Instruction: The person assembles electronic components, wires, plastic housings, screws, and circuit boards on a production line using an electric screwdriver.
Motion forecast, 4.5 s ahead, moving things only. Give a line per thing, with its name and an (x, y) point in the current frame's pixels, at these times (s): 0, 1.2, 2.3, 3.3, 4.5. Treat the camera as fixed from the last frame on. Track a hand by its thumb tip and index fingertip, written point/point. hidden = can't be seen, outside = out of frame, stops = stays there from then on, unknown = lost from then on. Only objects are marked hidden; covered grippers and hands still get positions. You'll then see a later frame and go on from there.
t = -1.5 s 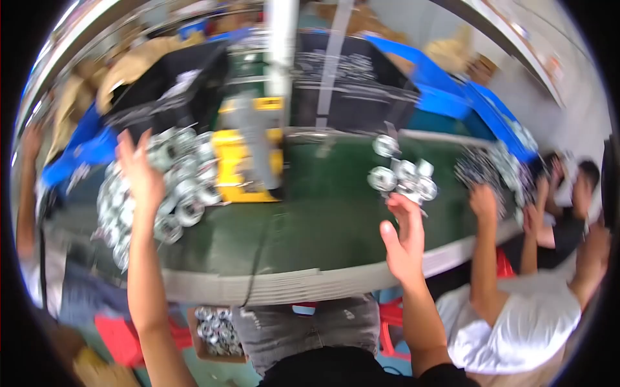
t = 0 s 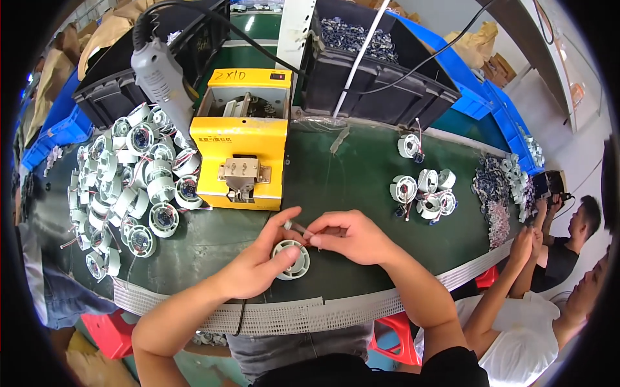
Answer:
gray electric screwdriver: (165, 89) (165, 89) (165, 89) (317, 95) (285, 187)
round white housing with wired circuit board: (290, 259) (278, 240) (295, 247) (248, 238) (242, 238)
left hand: (298, 251)/(298, 213) (258, 219)/(279, 208) (294, 244)/(303, 215) (253, 229)/(263, 219) (247, 229)/(256, 218)
right hand: (314, 241)/(307, 235) (309, 255)/(305, 247) (300, 241)/(305, 227) (238, 121)/(256, 94) (226, 220)/(240, 186)

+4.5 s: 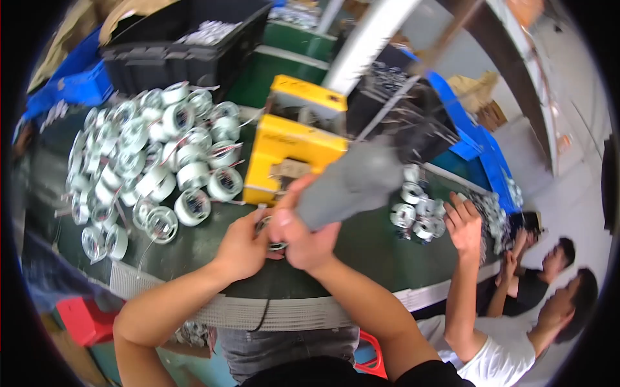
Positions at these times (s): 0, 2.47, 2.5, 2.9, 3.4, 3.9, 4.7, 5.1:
gray electric screwdriver: (344, 189) (260, 138) (260, 138) (260, 138) (260, 138) (260, 138) (362, 125) (364, 133)
round white housing with wired circuit board: (403, 216) (310, 246) (309, 245) (312, 233) (309, 228) (312, 239) (281, 239) (273, 229)
left hand: (273, 226)/(278, 218) (297, 221)/(317, 225) (296, 221)/(317, 225) (298, 215)/(315, 207) (295, 224)/(309, 206) (308, 238)/(318, 204) (282, 233)/(289, 225) (274, 221)/(277, 217)
right hand: (279, 212)/(294, 183) (332, 260)/(341, 258) (330, 261)/(340, 259) (322, 239)/(328, 235) (329, 241)/(325, 223) (316, 246)/(325, 231) (306, 165)/(340, 118) (303, 141)/(332, 113)

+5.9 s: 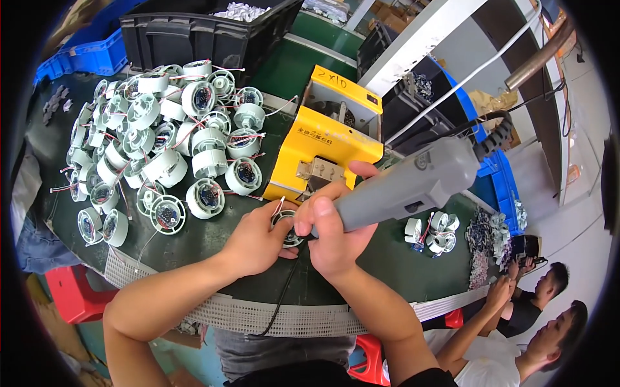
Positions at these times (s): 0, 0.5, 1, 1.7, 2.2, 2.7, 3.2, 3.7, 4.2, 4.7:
gray electric screwdriver: (397, 191) (394, 196) (406, 185) (391, 185) (360, 184) (339, 142) stops
round white housing with wired circuit board: (287, 228) (286, 227) (289, 226) (285, 228) (260, 229) hidden hidden hidden hidden hidden
round white housing with wired circuit board: (430, 189) (430, 189) (430, 189) (430, 189) (430, 189) (421, 193) (388, 221) (350, 250) (346, 244) (344, 243)
left hand: (292, 219)/(297, 215) (290, 218)/(296, 214) (292, 217)/(299, 214) (289, 218)/(295, 214) (268, 222)/(275, 208) (186, 129)/(170, 82) (353, 221)/(357, 222) (343, 237)/(356, 231) (340, 231)/(353, 227) (335, 220)/(353, 225)
right hand: (318, 198)/(351, 163) (312, 205)/(342, 173) (325, 196)/(352, 158) (312, 197)/(338, 160) (301, 223)/(332, 167) (409, 201)/(424, 193) (379, 238)/(391, 210) (361, 251)/(358, 245) (371, 235)/(361, 226) (360, 244)/(356, 246)

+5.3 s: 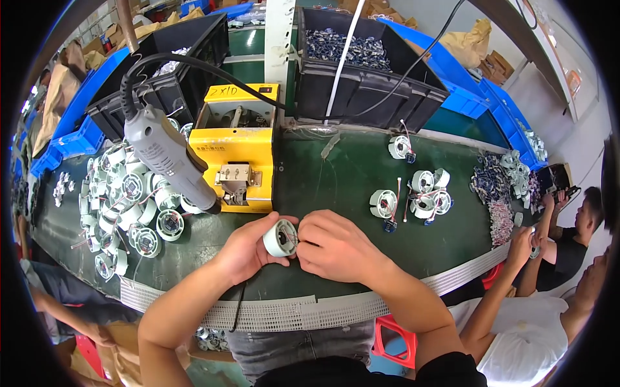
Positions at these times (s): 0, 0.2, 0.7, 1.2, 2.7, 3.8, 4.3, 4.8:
gray electric screwdriver: (170, 160) (170, 160) (170, 160) (170, 160) (245, 170) (173, 156) stops
round white housing with wired circuit board: (280, 238) (285, 250) (284, 232) (286, 236) (245, 230) hidden hidden hidden
round white housing with wired circuit board: (384, 203) (384, 203) (384, 203) (384, 203) (384, 203) (384, 203) (341, 223) (295, 241)
left hand: (271, 211)/(296, 220) (282, 225)/(301, 229) (268, 222)/(283, 208) (269, 232)/(292, 202) (244, 224)/(252, 214) (139, 177)/(128, 144) (290, 277)/(290, 233) (291, 260)/(295, 218)
right hand: (304, 254)/(310, 249) (301, 255)/(308, 247) (302, 229)/(296, 225) (292, 232)/(299, 211) (223, 190)/(245, 149) (307, 225)/(326, 186) (334, 242)/(354, 178) (314, 226)/(303, 232)

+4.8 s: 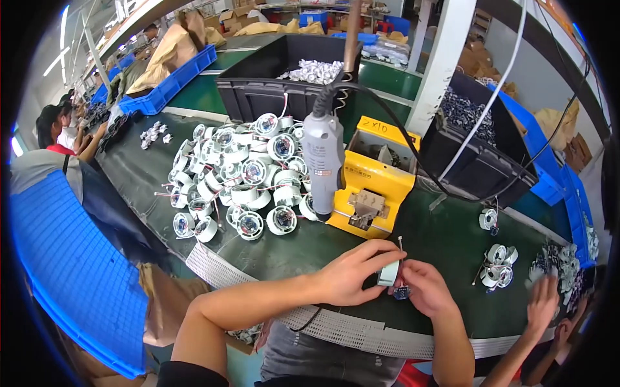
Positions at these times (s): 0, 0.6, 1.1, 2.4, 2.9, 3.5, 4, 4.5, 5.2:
gray electric screwdriver: (323, 160) (323, 160) (323, 160) (323, 160) (323, 160) (437, 166) (419, 185) (407, 209) (417, 223)
round white housing with wired circuit board: (389, 272) (371, 271) (372, 272) (384, 269) (366, 264) (348, 252) (348, 250) (348, 250) (333, 240)
left hand: (381, 287)/(403, 253) (368, 245)/(390, 259) (370, 248)/(387, 259) (375, 264)/(396, 243) (367, 262)/(377, 247) (353, 250)/(362, 241) (350, 246)/(360, 241) (352, 245)/(360, 241) (333, 237)/(337, 224)
right hand: (408, 265)/(395, 267) (382, 293)/(390, 293) (384, 290)/(396, 292) (384, 274)/(394, 262) (388, 240)/(398, 221) (398, 164)/(424, 147) (373, 191)/(400, 170) (365, 214)/(392, 192) (397, 257)/(417, 213)

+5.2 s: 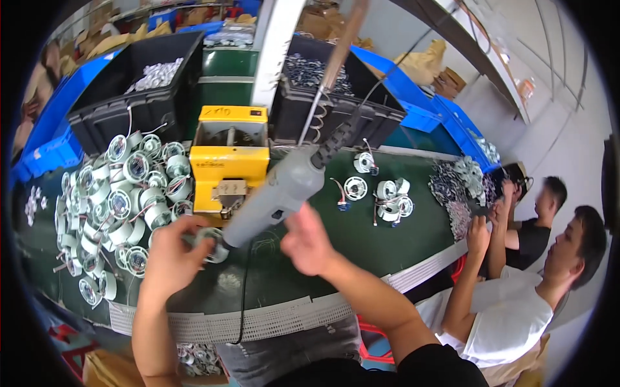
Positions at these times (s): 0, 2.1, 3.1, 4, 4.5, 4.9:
gray electric screwdriver: (274, 196) (216, 174) stops
round white housing with wired circuit board: (356, 189) (304, 219) (292, 245) (277, 253) (275, 252) (283, 257)
left hand: (208, 242)/(206, 228) (184, 181)/(180, 162) (284, 252)/(293, 221) (257, 234)/(276, 234) (246, 234)/(256, 229) (254, 237)/(267, 230)
right hand: (274, 237)/(276, 185) (298, 226)/(297, 202) (293, 231)/(279, 228) (287, 259)/(295, 258) (404, 310)/(384, 315) (366, 323)/(364, 319)

